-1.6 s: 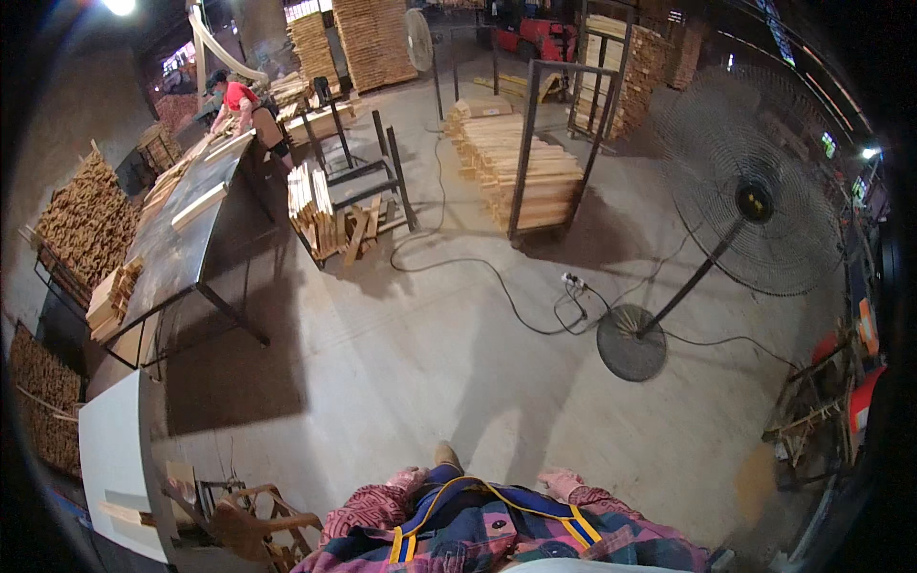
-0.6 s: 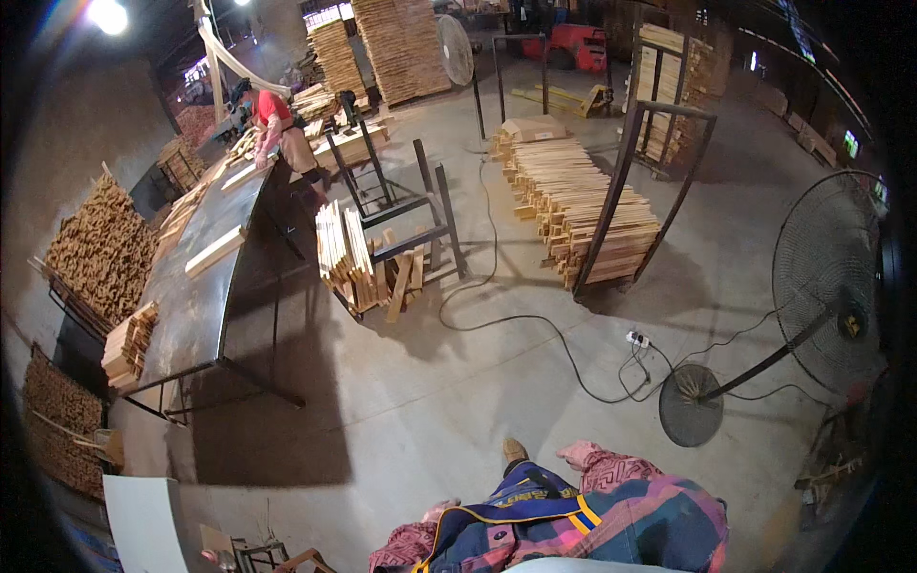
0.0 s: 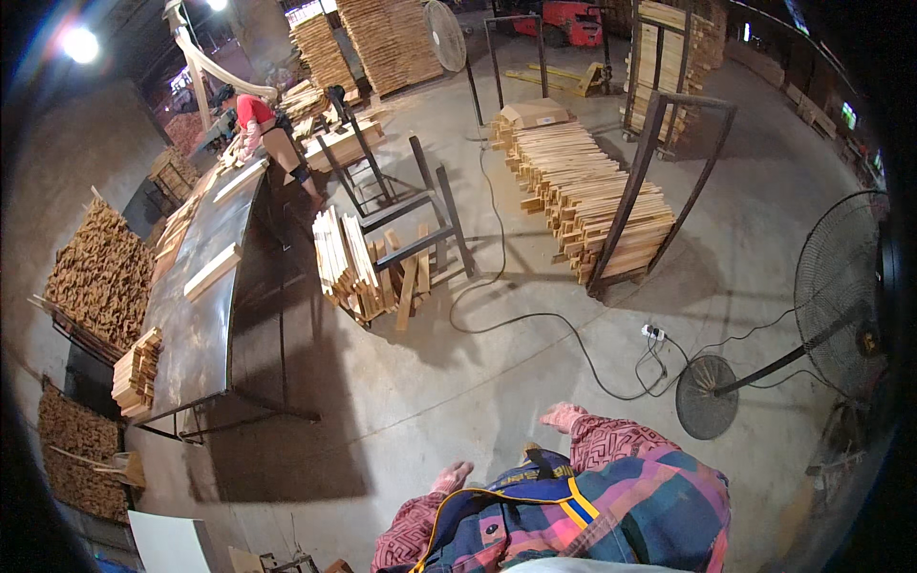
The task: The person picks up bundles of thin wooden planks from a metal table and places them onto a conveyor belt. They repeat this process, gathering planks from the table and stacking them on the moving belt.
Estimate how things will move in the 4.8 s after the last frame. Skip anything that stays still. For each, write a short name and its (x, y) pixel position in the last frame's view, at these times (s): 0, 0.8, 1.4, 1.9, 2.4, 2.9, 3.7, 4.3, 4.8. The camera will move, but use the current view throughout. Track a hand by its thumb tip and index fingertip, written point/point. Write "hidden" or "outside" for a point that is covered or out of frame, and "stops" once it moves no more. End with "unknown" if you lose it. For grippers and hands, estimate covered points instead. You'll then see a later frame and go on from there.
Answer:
left hand: (471, 471)/(466, 464) (440, 505)/(438, 500) (452, 513)/(451, 508) (449, 525)/(444, 520) (425, 532)/(426, 528) (414, 515)/(418, 514) (324, 405)/(328, 408) (257, 336)/(261, 342) (232, 281)/(221, 295)
right hand: (540, 427)/(544, 421) (520, 453)/(520, 446) (526, 460)/(529, 451) (514, 462)/(518, 454) (473, 470)/(480, 460) (437, 442)/(449, 434) (366, 346)/(379, 345) (293, 318)/(306, 318) (276, 268)/(285, 269)

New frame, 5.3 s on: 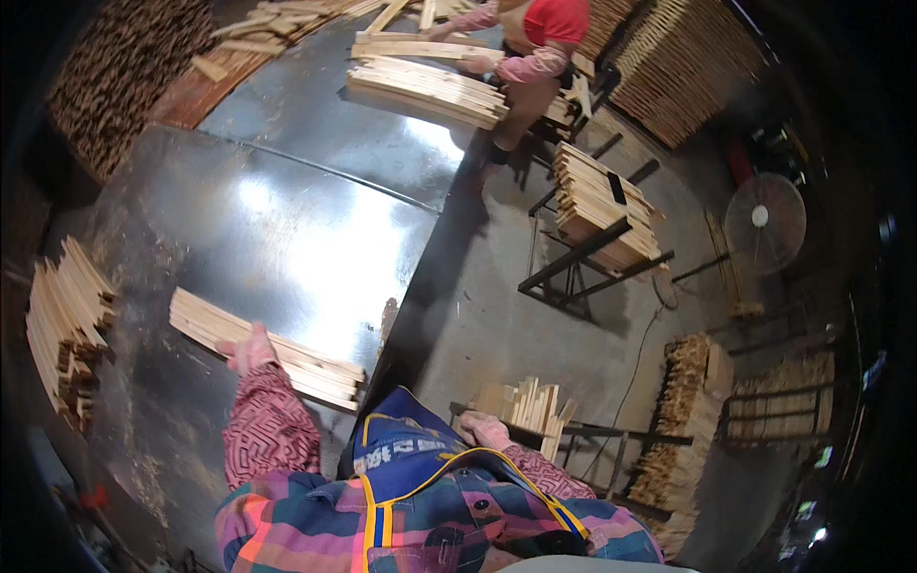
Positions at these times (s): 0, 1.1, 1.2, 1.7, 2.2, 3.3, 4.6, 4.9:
narrow bundle of pale wooden planks: (265, 352) (265, 352) (265, 352) (265, 352) (265, 352) (265, 352) (384, 257) (405, 263)
wide bundle of pale wooden planks: (427, 89) (421, 80) (413, 87) (425, 91) (398, 73) (382, 194) (401, 179) (404, 195)
left hand: (259, 325)/(217, 348) (325, 211)/(295, 207) (365, 165)/(339, 159) (390, 97)/(372, 109) (403, 68)/(367, 82) (394, 258)/(366, 253) (391, 246)/(388, 246) (428, 263)/(426, 257)
right hand: (461, 429)/(461, 419) (447, 75)/(449, 75) (440, 66)/(443, 63) (434, 76)/(447, 81) (416, 61)/(415, 62) (447, 169)/(420, 164) (416, 138)/(406, 147) (424, 148)/(416, 169)

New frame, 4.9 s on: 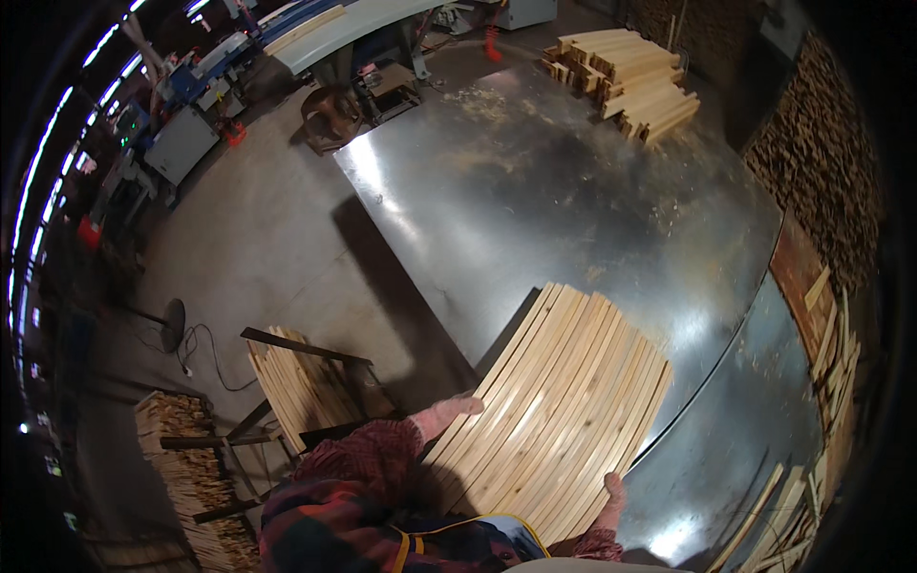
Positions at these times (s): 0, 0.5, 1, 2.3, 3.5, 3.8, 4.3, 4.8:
narrow bundle of pale wooden planks: (499, 387) (422, 263) (271, 195) hidden hidden hidden hidden hidden
wide bundle of pale wooden planks: (566, 413) (428, 227) (278, 135) (318, 41) (296, 25) (290, 23) (290, 23) hidden
thin stack of wooden planks: (304, 29) (304, 29) (304, 29) (303, 30) (278, 16) hidden hidden hidden
left hand: (478, 404)/(489, 410) (378, 294)/(398, 272) (242, 217)/(252, 209) (311, 41)/(312, 34) (278, 36)/(282, 29) (272, 43)/(276, 37) (236, 119)/(242, 125) (241, 149)/(246, 159)
right hand: (619, 470)/(602, 457) (561, 307)/(546, 290) (361, 140)/(355, 144) (346, 40)/(352, 47) (310, 26)/(318, 33) (283, 46)/(291, 52) (244, 138)/(250, 152) (268, 157)/(272, 173)

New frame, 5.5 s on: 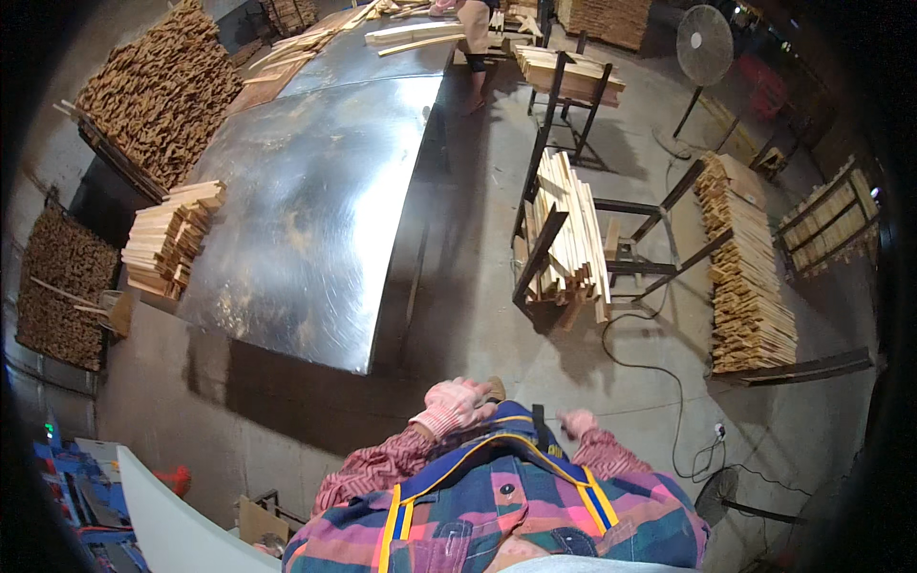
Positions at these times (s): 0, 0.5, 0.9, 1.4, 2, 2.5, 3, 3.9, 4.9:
single flat wooden plank: (421, 44) (421, 44) (421, 44) (421, 44) (421, 44) (421, 46) (410, 48) (442, 75) (578, 109)
small bundle of wooden strips: (414, 32) (414, 32) (414, 32) (414, 32) (414, 32) (404, 32) (411, 31) (403, 50) (418, 43)
left hand: (491, 412)/(486, 391) (444, 225)/(435, 218) (447, 140)/(443, 140) (474, 69)/(471, 70) (456, 40)/(447, 46) (434, 39)/(419, 51) (417, 46)/(397, 52) (449, 69)/(444, 81) (561, 97)/(567, 104)
right hand: (557, 420)/(560, 427) (486, 230)/(495, 232) (499, 195)/(505, 193) (488, 95)/(494, 97) (483, 40)/(487, 37) (428, 33)/(420, 25) (423, 28)/(416, 27) (410, 37)/(403, 52) (412, 28)/(411, 49)

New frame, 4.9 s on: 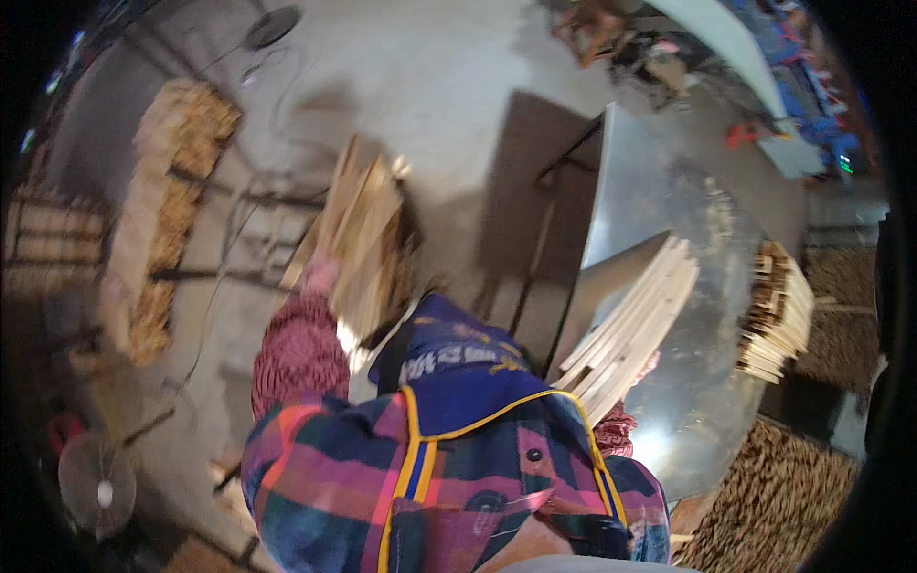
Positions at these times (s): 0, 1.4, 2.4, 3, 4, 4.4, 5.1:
small bundle of wooden strips: (628, 327) (701, 261) (757, 190) (706, 61) hidden hidden hidden
left hand: (339, 258)/(332, 252) (374, 251)/(375, 248) (496, 97)/(506, 102) (495, 79)/(499, 84) (461, 335)/(458, 336) (462, 473)/(464, 473) (451, 570)/outside
right hand: (656, 337)/(637, 310) (659, 189)/(660, 178) (747, 177)/(775, 213) (677, 66)/(697, 82) (380, 343)/(379, 356) (374, 466)/(357, 455) (351, 564)/(356, 563)

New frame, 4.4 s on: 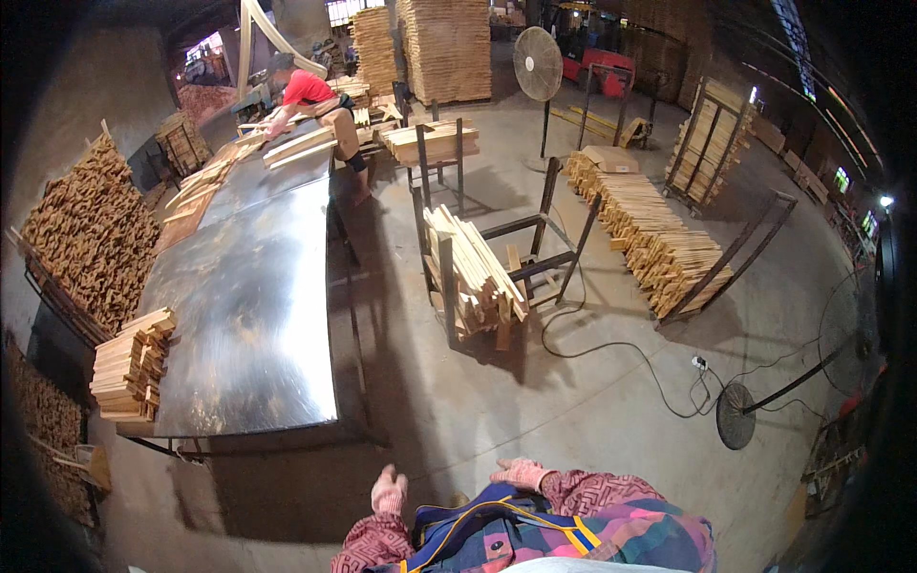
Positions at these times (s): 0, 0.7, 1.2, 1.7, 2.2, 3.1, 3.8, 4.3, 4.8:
medium bundle of wooden strips: (299, 146) (299, 146) (299, 146) (299, 146) (299, 146) (302, 151) (302, 154) (305, 193) (317, 221)
left hand: (403, 481)/(398, 475) (348, 350)/(318, 344) (333, 264)/(311, 255) (321, 232)/(302, 234) (310, 174)/(301, 176) (310, 158)/(302, 170) (316, 163)/(299, 170) (321, 210)/(308, 217) (291, 235)/(293, 249)
right hand: (491, 483)/(500, 464) (440, 306)/(434, 305) (404, 251)/(402, 252) (359, 191)/(367, 189) (327, 140)/(330, 135) (325, 131)/(333, 132) (317, 154)/(325, 158) (321, 183)/(328, 193) (291, 206)/(299, 211)

